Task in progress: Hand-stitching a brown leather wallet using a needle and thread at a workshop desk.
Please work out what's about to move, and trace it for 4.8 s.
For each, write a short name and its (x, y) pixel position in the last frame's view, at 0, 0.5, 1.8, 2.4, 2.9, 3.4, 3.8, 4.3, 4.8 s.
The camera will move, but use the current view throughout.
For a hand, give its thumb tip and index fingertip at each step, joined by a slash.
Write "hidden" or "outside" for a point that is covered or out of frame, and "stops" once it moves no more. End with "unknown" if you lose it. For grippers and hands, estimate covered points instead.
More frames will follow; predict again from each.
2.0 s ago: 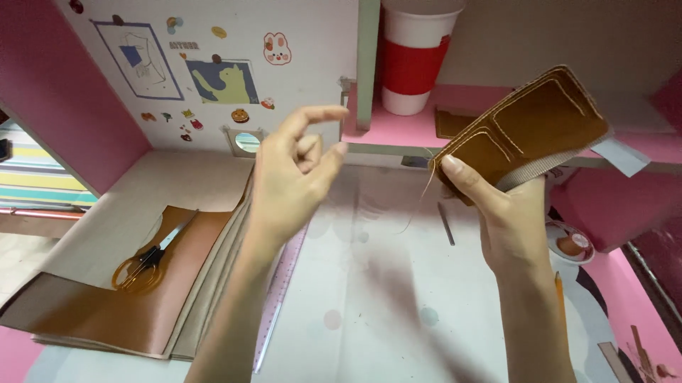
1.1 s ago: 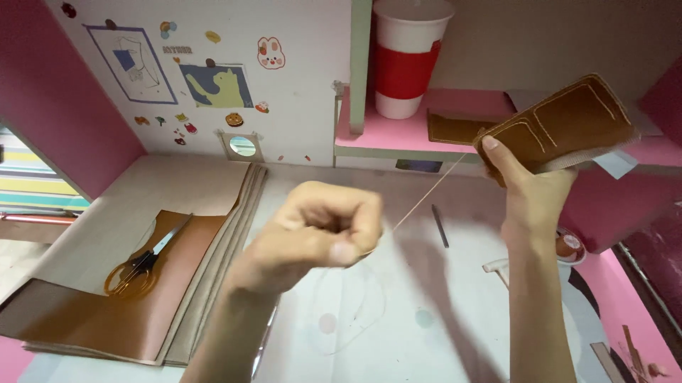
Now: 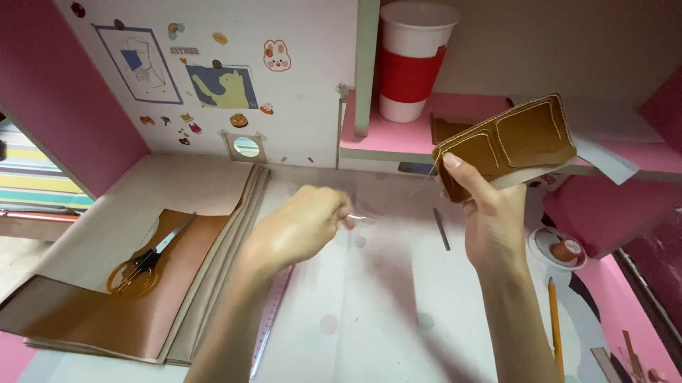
brown leather wallet: (505, 145) (510, 160) (500, 177) (499, 148) (578, 138) (652, 150) (662, 156) (597, 135) (506, 146)
sewing needle with thread: (356, 217) (416, 175) (402, 170) (299, 123) (209, 103) (145, 122) (113, 129) (263, 118) (425, 180)
left hand: (340, 217)/(343, 228) (400, 189)/(426, 191) (389, 168)/(403, 182) (294, 127)/(302, 125) (204, 95)/(209, 108) (138, 127)/(138, 129) (106, 135)/(106, 140) (256, 118)/(264, 116) (407, 184)/(408, 187)
right hand: (444, 158)/(463, 143) (437, 165)/(457, 163) (421, 185)/(429, 178) (434, 175)/(450, 158) (539, 143)/(529, 140) (637, 137)/(632, 139) (660, 140)/(658, 139) (554, 143)/(551, 145) (458, 175)/(463, 181)

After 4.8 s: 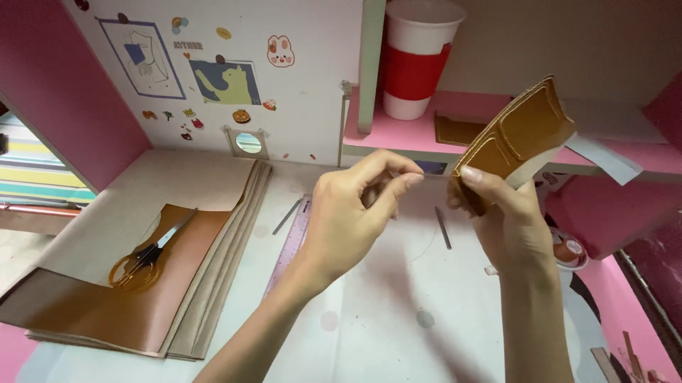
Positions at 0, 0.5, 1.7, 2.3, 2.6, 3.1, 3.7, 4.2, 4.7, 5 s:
brown leather wallet: (514, 143) (504, 147) (507, 144) (479, 153) (488, 150) (613, 137) (634, 144) (537, 146) (477, 152) (468, 155)
sewing needle with thread: (432, 176) (435, 179) (429, 189) (421, 181) (428, 186) (281, 108) (183, 120) (364, 135) (426, 174) (421, 171)
left hand: (414, 179)/(415, 182) (416, 182)/(419, 188) (415, 189)/(431, 191) (426, 185)/(424, 176) (410, 181)/(428, 185) (275, 105)/(280, 111) (176, 128)/(177, 130) (360, 137)/(362, 142) (422, 184)/(422, 163) (421, 175)/(423, 166)
right hand: (464, 171)/(469, 177) (456, 176)/(465, 173) (444, 183)/(459, 170) (418, 183)/(438, 175) (426, 180)/(440, 171) (538, 134)/(577, 115) (584, 133)/(598, 129) (496, 154)/(489, 151) (437, 170)/(433, 158) (433, 169)/(431, 160)

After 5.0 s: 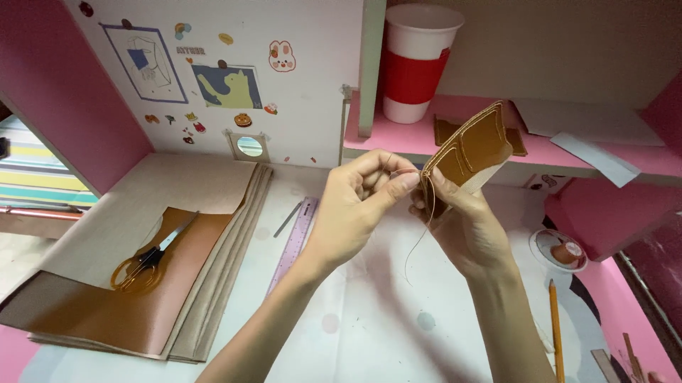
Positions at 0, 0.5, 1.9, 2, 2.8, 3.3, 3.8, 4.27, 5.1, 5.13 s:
brown leather wallet: (467, 157) (475, 156) (481, 162) (482, 161) (510, 154) (497, 151) (455, 163) (407, 168) (424, 217) (424, 217)
sewing needle with thread: (420, 173) (419, 175) (405, 178) (407, 177) (395, 245) (338, 160) (381, 158) (359, 148) (406, 179) (408, 179)
left hand: (420, 178)/(422, 168) (410, 182)/(417, 179) (393, 188)/(396, 185) (394, 188)/(399, 186) (387, 247)/(393, 245) (332, 165)/(336, 167) (377, 161)/(382, 152) (362, 154)/(366, 155) (403, 189)/(411, 189) (405, 194)/(410, 191)
right hand: (432, 171)/(430, 163) (437, 175)/(439, 165) (418, 176)/(441, 145) (417, 174)/(441, 145) (448, 155)/(475, 141) (454, 145)/(465, 135) (411, 159)/(434, 144) (473, 147)/(465, 138) (414, 194)/(418, 191) (415, 192)/(419, 190)

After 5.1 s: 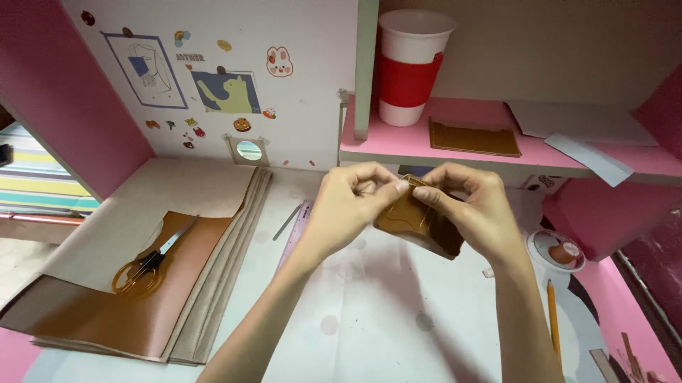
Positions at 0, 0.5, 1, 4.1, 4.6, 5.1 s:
brown leather wallet: (420, 218) (415, 209) (424, 218) (391, 231) (403, 186) (403, 145)
sewing needle with thread: (403, 181) (391, 191) (390, 176) hidden hidden hidden
left hand: (400, 196)/(405, 192) (393, 194)/(398, 202) (377, 171)/(376, 200) (366, 204)/(345, 225) (368, 159)/(346, 187) (342, 145)/(332, 190)
right hand: (411, 193)/(415, 192) (419, 168)/(405, 183) (412, 181)/(413, 202) unknown

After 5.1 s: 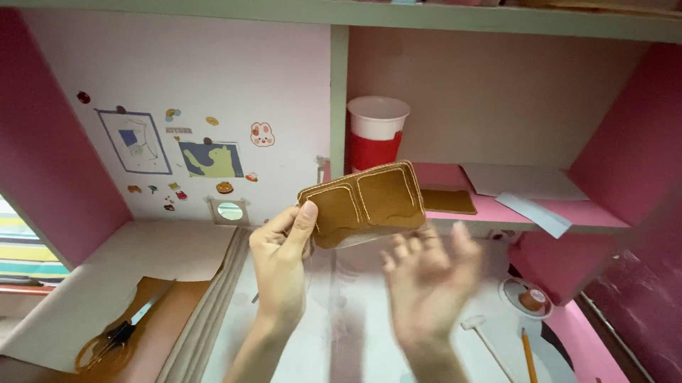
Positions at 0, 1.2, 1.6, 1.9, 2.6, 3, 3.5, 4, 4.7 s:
brown leather wallet: (362, 204) (437, 218) (453, 226) (455, 231) (455, 230) (452, 230) (452, 230) (434, 263) (428, 223)
sewing needle with thread: hidden (337, 243) (376, 245) (373, 237) stops
left hand: (311, 206)/(303, 245) (321, 234)/(341, 238) (370, 248)/(376, 249) (362, 248)/(368, 251) (360, 249)/(366, 257) (357, 249)/(361, 259) (357, 252)/(360, 265) (351, 250)/(358, 263) (357, 238)/(366, 237)
right hand: (465, 235)/(434, 225) (390, 221)/(390, 215) (396, 228)/(392, 225) (393, 232)/(400, 236) (393, 233)/(400, 236) (391, 239)/(403, 242) (390, 238)/(401, 242) (377, 243)/(380, 248) (394, 242)/(386, 244)

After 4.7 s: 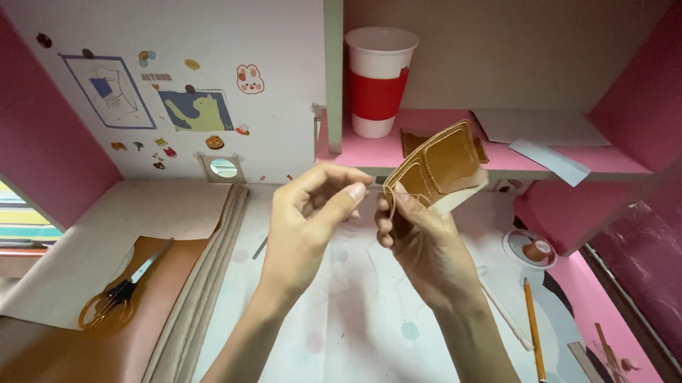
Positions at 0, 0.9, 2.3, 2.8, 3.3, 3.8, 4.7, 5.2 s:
brown leather wallet: (437, 170) (443, 167) (536, 154) (450, 159) (434, 169) (436, 168) (457, 162) (444, 166)
sewing needle with thread: (371, 189) (243, 145) (148, 145) (344, 169) (389, 195) (388, 194) (382, 194) (381, 193)
left hand: (358, 188)/(368, 187) (232, 133)/(247, 145) (134, 176)/(145, 145) (337, 172)/(342, 178) (377, 201)/(385, 206) (375, 200)/(381, 208) (372, 201)/(376, 196) (384, 198)/(384, 187)
right hand: (398, 192)/(390, 195) (416, 180)/(412, 182) (516, 149)/(517, 151) (438, 173)/(425, 170) (411, 183)/(408, 188) (409, 182)/(406, 184) (393, 195)/(400, 192) (380, 198)/(394, 205)

